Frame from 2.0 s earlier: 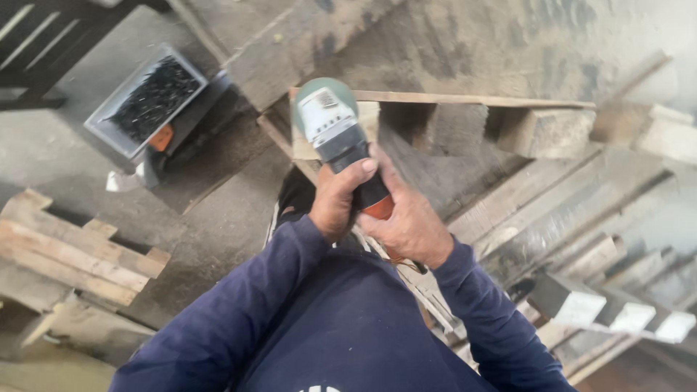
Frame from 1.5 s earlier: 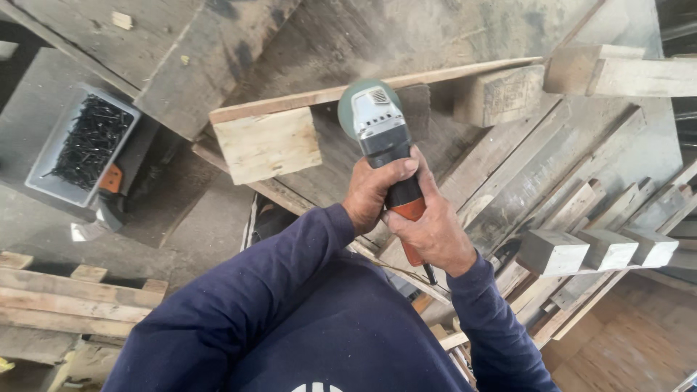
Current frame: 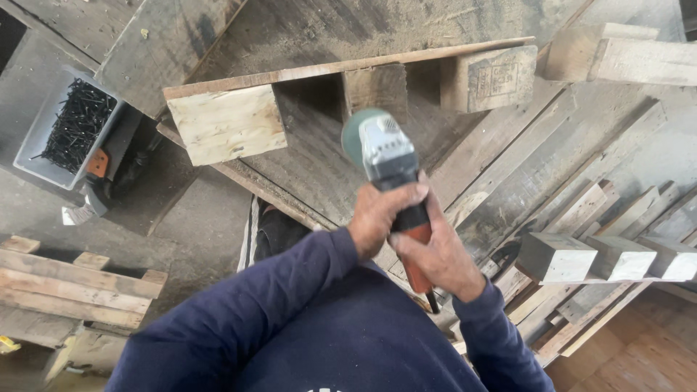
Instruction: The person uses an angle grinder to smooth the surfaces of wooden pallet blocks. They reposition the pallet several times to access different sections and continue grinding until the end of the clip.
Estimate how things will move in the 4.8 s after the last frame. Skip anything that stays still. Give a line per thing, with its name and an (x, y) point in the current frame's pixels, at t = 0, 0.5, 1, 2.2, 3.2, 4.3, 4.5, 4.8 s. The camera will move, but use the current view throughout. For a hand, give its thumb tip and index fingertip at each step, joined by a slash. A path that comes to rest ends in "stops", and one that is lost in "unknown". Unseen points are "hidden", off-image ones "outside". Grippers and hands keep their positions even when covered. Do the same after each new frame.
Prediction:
angle grinder with green disc: (395, 180) (391, 175) (375, 189) (378, 195) (397, 194) (386, 160) (382, 176) (374, 168)
left hand: (421, 186)/(419, 176) (413, 185)/(414, 177) (401, 200)/(401, 190) (403, 217)/(400, 201) (421, 212)/(413, 205) (412, 186)/(406, 185) (415, 186)/(408, 180) (408, 177)/(400, 171)
right hand: (389, 237)/(412, 177) (388, 234)/(416, 169) (378, 251)/(406, 177) (382, 254)/(407, 191) (387, 253)/(415, 196) (381, 228)/(410, 172) (371, 236)/(403, 170) (368, 230)/(395, 168)

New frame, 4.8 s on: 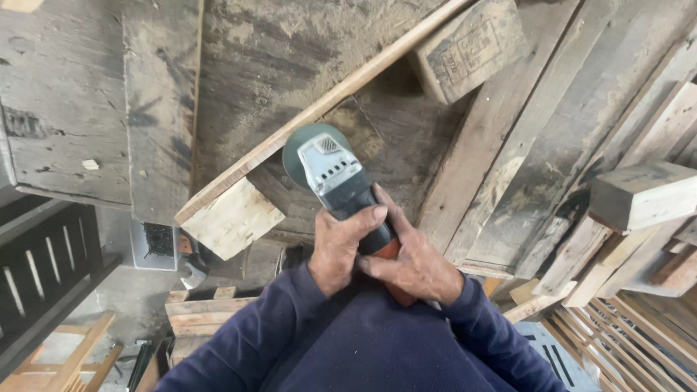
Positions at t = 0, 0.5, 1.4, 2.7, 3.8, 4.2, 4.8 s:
angle grinder with green disc: (348, 199) (365, 193) (398, 204) (362, 179) (370, 227) (391, 193) (401, 192)
left hand: (378, 205)/(377, 192) (398, 205)/(394, 194) (425, 210)/(420, 199) (392, 199)/(390, 187) (399, 243)/(395, 226) (417, 205)/(417, 188) (426, 203)/(425, 184)
right hand: (364, 263)/(381, 182) (374, 258)/(397, 176) (399, 264)/(421, 185) (372, 250)/(394, 166) (381, 290)/(398, 212) (401, 259)/(420, 177) (413, 254)/(425, 171)

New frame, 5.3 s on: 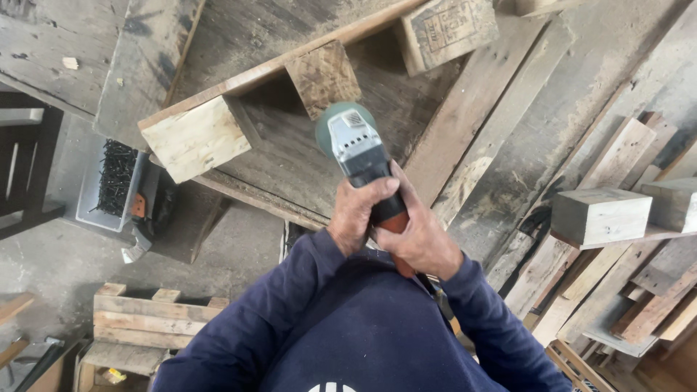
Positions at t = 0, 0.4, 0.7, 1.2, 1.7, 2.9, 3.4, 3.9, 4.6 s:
angle grinder with green disc: (367, 171) (380, 155) (417, 173) (478, 193) (552, 219) (479, 188) (465, 121) (451, 95) (435, 106)
wooden pallet plank with three blocks: (318, 70) (318, 70) (318, 70) (318, 70) (286, 50) (298, 111) stops
left hand: (389, 181)/(390, 172) (404, 166)/(400, 153) (437, 197)/(433, 179) (407, 100)/(383, 82) (436, 34)/outside (493, 227)/(483, 201) (489, 142)/(479, 128) (474, 107)/(463, 105) (458, 120)/(446, 119)
right hand: (377, 234)/(396, 161) (382, 213)/(408, 143) (398, 222)/(431, 169) (450, 218)/(469, 192) (521, 236)/(542, 213) (463, 242)/(492, 182) (437, 186)/(479, 126) (433, 166)/(468, 99) (422, 179)/(450, 109)

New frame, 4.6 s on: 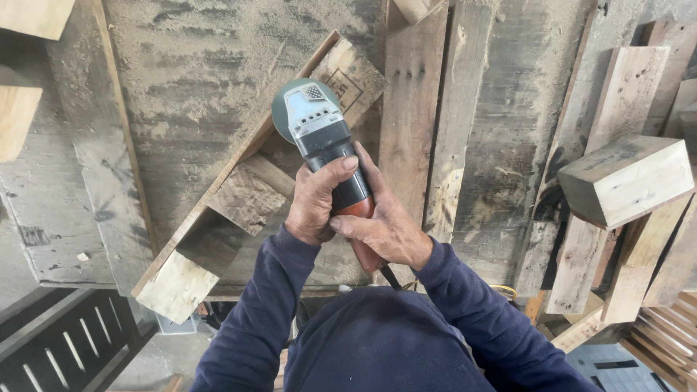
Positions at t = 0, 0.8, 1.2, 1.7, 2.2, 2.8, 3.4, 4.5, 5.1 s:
angle grinder with green disc: (329, 156) (314, 174) (328, 179) (372, 130) (366, 149) (344, 182) (379, 132) (354, 201) (344, 195)
left hand: (347, 163)/(351, 158) (331, 182)/(339, 175) (348, 188)/(352, 176) (392, 138)/(391, 133) (387, 158)/(386, 153) (366, 191)/(366, 181) (401, 139)/(397, 134) (376, 211)/(376, 200) (361, 205)/(367, 193)
right hand: (339, 226)/(356, 145) (328, 241)/(339, 161) (342, 246)/(354, 168) (372, 198)/(397, 126) (370, 216)/(386, 143) (357, 248)/(367, 171) (380, 198)/(400, 125) (363, 269)/(375, 187) (351, 267)/(368, 182)

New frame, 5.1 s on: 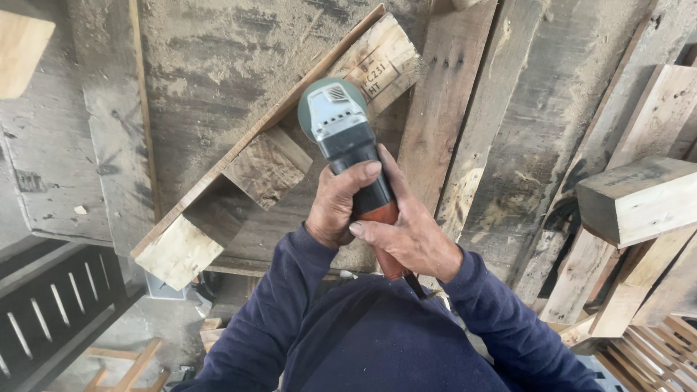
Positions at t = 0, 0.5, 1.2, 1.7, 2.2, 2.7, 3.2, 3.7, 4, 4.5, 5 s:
angle grinder with green disc: (353, 158) (364, 175) (398, 169) (397, 157) (407, 124) (364, 157) (400, 107) (385, 109) (372, 121) (353, 145) (377, 151)
left hand: (371, 168)/(376, 158) (386, 188)/(386, 176) (417, 184)/(413, 159) (418, 169)/(420, 155) (436, 135)/(434, 128) (388, 168)/(383, 160) (426, 120)/(419, 112) (408, 121)/(404, 117) (396, 131)/(392, 124) (378, 155)/(375, 150) (406, 166)/(400, 157)
right hand: (357, 232)/(379, 146) (370, 245)/(393, 167) (398, 230)/(424, 160) (398, 217)/(425, 149) (404, 191)/(432, 129) (373, 225)/(381, 149) (396, 180)/(426, 103) (385, 181)/(406, 107) (375, 191)/(394, 116) (362, 215)/(374, 137) (386, 224)/(400, 148)

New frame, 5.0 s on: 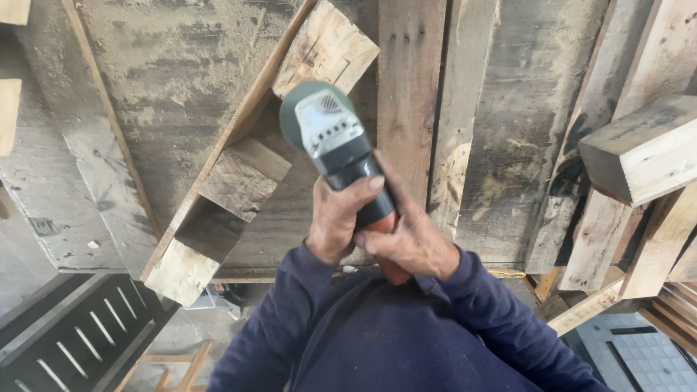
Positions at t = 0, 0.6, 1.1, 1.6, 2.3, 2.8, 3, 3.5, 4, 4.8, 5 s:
angle grinder with green disc: (348, 166) (356, 143) (341, 163) (334, 169) (343, 154) (332, 166) (341, 120) (351, 122) (328, 126) (333, 103) (338, 112)
left hand: (377, 183)/(374, 168) (381, 157)/(378, 144) (367, 176)/(365, 164) (358, 180)/(357, 166) (368, 169)/(367, 156) (357, 174)/(362, 159) (362, 132)/(367, 118) (371, 134)/(378, 127) (346, 135)/(355, 129) (353, 112)/(361, 103) (361, 114)/(365, 103)
right hand: (366, 243)/(377, 155) (365, 218)/(378, 128) (352, 234)/(366, 149) (345, 237)/(357, 156) (353, 226)/(367, 148) (343, 234)/(357, 153) (350, 193)/(368, 124) (351, 191)/(373, 126) (331, 194)/(359, 127) (336, 171)/(366, 99) (338, 179)/(367, 105)

